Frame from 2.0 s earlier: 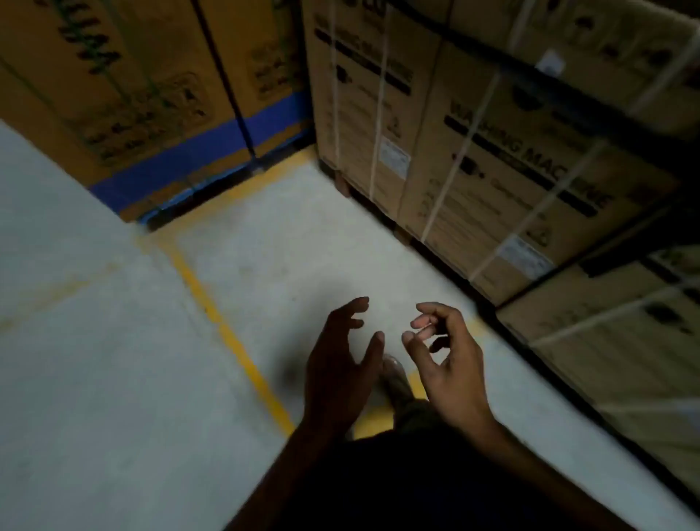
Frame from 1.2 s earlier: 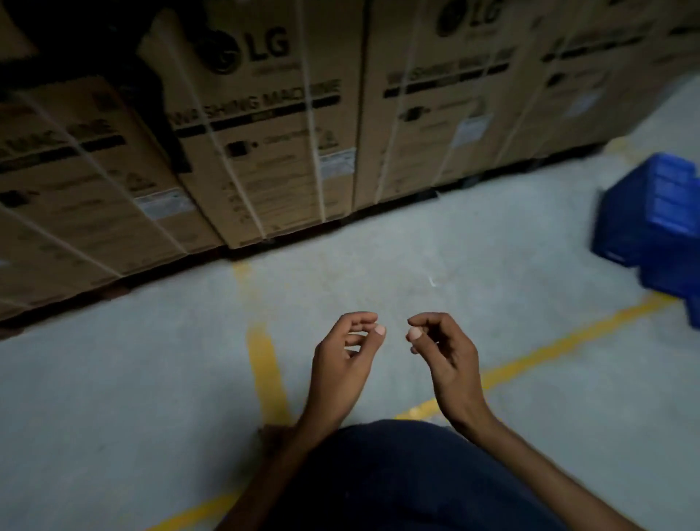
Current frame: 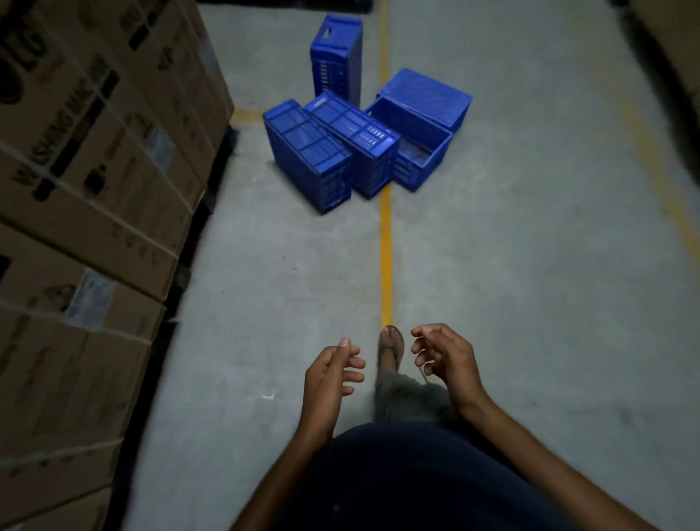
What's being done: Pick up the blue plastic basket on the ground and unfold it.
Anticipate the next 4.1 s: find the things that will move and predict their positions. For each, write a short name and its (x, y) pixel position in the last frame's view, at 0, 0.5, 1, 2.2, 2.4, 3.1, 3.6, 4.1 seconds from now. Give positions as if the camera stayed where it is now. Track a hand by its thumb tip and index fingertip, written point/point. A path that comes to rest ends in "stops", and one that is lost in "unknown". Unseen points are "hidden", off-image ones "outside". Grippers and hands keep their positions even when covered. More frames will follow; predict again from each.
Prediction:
blue plastic basket with slotted base: (307, 155) (307, 155) (307, 155) (303, 148) (302, 156) (297, 143) (300, 159) (303, 152)
left hand: (343, 341)/(360, 354) (365, 170)/(372, 174) (310, 81)/(316, 88) (308, 135)/(308, 135) (309, 143)/(309, 144) (286, 108)/(288, 109) (274, 94)/(274, 99) (263, 90)/(264, 89)
right hand: (423, 333)/(410, 339) (420, 153)/(408, 159) (363, 77)/(353, 81) (336, 135)/(340, 137) (340, 147)/(348, 150) (312, 104)/(315, 113) (296, 92)/(297, 97) (314, 106)/(308, 114)

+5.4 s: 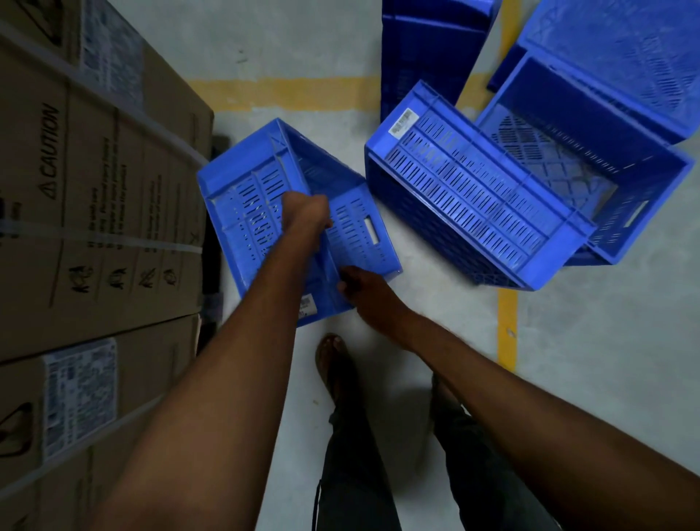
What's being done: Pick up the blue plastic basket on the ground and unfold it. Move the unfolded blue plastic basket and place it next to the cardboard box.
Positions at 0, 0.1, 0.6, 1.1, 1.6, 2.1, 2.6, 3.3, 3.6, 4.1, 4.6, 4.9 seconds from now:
blue plastic basket with slotted base: (297, 219) (297, 222) (254, 251) (261, 283) (161, 80) hidden (284, 238) (345, 502) outside outside outside outside
left hand: (318, 206)/(304, 202) (314, 211)/(300, 210) (265, 217)/(248, 217) unknown
right hand: (343, 284)/(337, 274) (348, 294)/(341, 279) (391, 287)/(381, 263) (582, 268)/(565, 263) (601, 215)/(578, 225) (575, 222)/(582, 240) (578, 266)/(597, 274) outside outside (503, 383)/(645, 521) outside outside

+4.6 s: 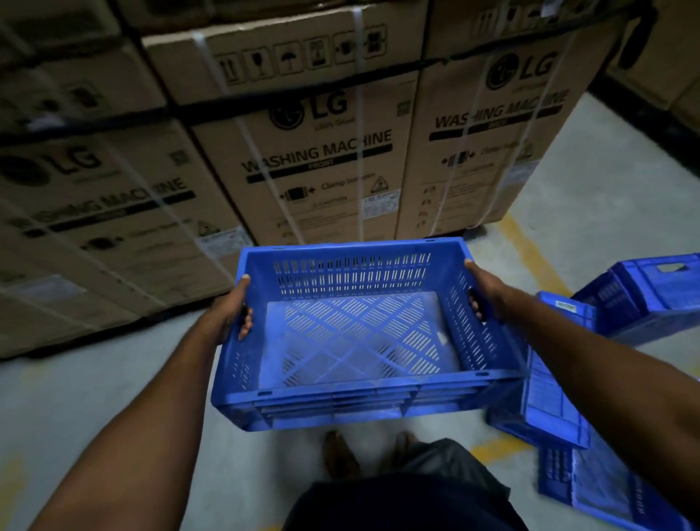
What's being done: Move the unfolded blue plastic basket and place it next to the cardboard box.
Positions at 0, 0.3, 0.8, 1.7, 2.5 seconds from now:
blue plastic basket with slotted base: (363, 332) (332, 363) (195, 450) outside outside
left hand: (248, 273)/(248, 312) (182, 343)/(198, 388) outside outside outside
right hand: (467, 259)/(472, 298) (411, 263)/(426, 300) (273, 302)/(300, 328) outside outside

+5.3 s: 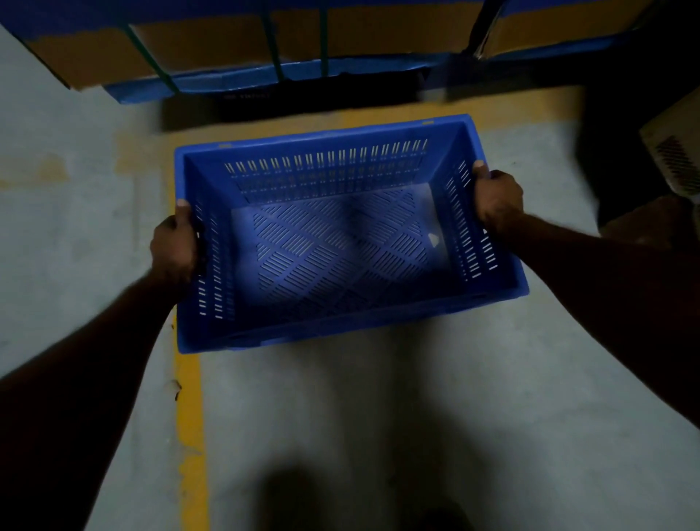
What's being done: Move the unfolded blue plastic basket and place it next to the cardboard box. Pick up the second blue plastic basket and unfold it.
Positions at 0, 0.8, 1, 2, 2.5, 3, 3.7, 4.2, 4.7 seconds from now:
right hand: (480, 161)/(479, 185) (476, 157)/(486, 178) (486, 184)/(513, 181) unknown

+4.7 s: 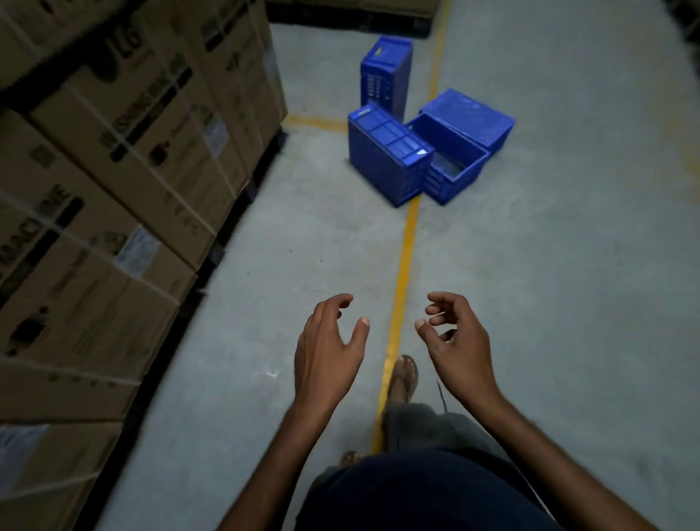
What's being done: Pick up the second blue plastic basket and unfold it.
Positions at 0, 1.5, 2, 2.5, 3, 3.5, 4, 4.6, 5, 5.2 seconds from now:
blue plastic basket with solid base: (386, 74) (386, 74) (386, 74) (386, 74) (386, 74) (388, 73) (390, 77) (394, 23) (400, 21) (407, 27)
left hand: (365, 318)/(353, 297) (363, 44)/(361, 39) (365, 11)/(363, 8) outside outside (348, 28)/(349, 28) (345, 31)/(346, 29) (345, 9)/(342, 19) outside/(353, 1) outside/(356, 7)
right hand: (420, 322)/(431, 300) (400, 47)/(406, 38) (400, 12)/outside outside (372, 0)/outside (367, 44)/(377, 49) (376, 41)/(384, 46) outside outside outside

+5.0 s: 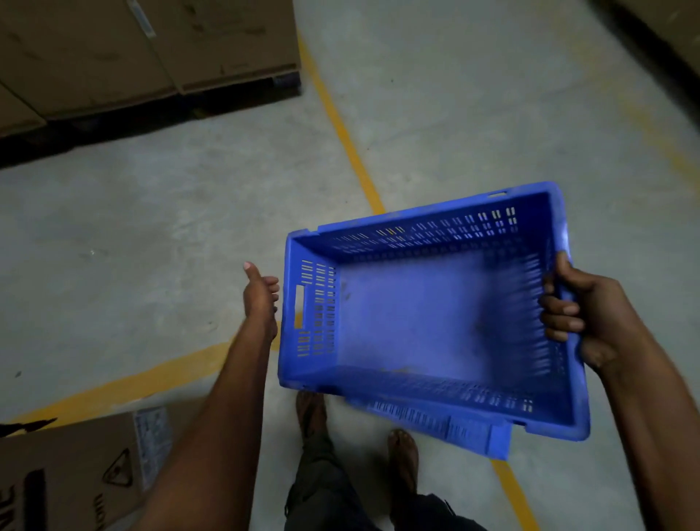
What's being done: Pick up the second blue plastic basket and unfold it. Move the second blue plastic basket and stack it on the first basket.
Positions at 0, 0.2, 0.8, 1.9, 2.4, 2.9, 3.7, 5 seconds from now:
blue plastic basket with solid base: (432, 310) (456, 320) (458, 335) (490, 424) outside outside outside hidden
left hand: (250, 263)/(284, 281) (269, 281)/(306, 303) (316, 283)/(326, 319) (390, 344)/(375, 380) (591, 409)/(541, 444) outside outside unknown
right hand: (554, 255)/(551, 290) (606, 266)/(604, 306) (652, 299)/(638, 337) outside outside outside unknown

